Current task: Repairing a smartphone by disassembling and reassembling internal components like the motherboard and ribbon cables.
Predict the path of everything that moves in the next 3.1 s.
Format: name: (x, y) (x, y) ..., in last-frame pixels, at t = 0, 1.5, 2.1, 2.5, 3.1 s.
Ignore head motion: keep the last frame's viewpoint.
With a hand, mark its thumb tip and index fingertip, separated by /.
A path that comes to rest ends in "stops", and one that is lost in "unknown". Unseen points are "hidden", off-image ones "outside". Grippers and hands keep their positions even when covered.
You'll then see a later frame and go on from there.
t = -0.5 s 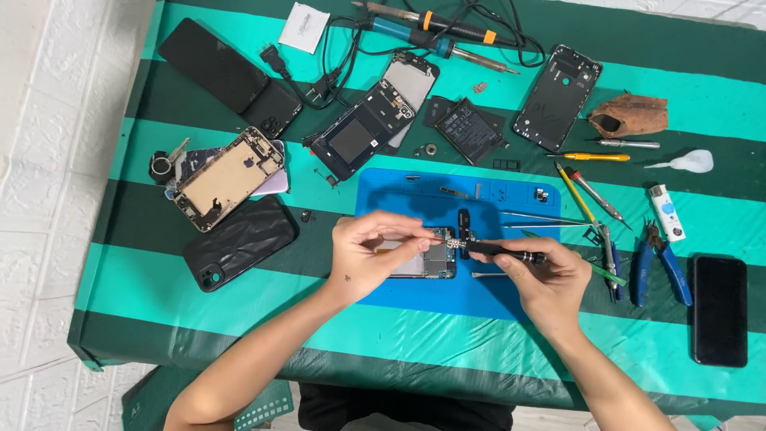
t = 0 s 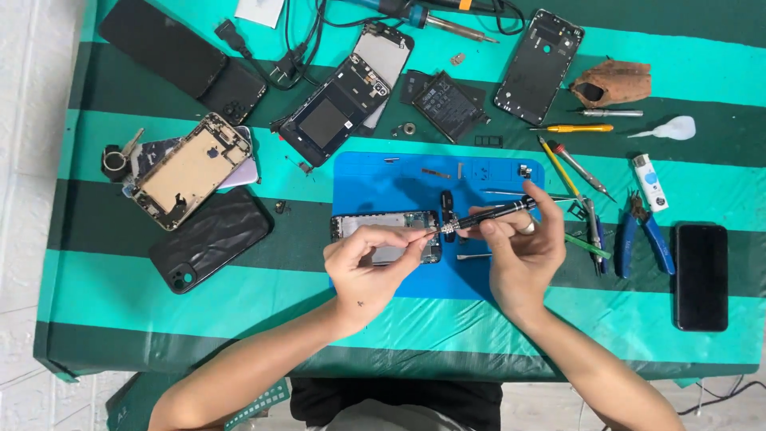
black and silver precision screwdriver: (487, 215) (501, 199) (519, 194) (499, 209) (476, 247)
opened smartphone with exposed motherboard: (387, 231) (398, 239) (405, 241) (404, 244) (400, 238)
left hand: (427, 237)/(414, 243) (412, 265)/(423, 210) (415, 262)/(434, 208) (417, 262)/(436, 208) (420, 256)/(415, 250)
right hand: (486, 221)/(530, 184) (486, 209)/(542, 154) (506, 202)/(574, 150) (477, 222)/(538, 165) (452, 263)/(461, 239)

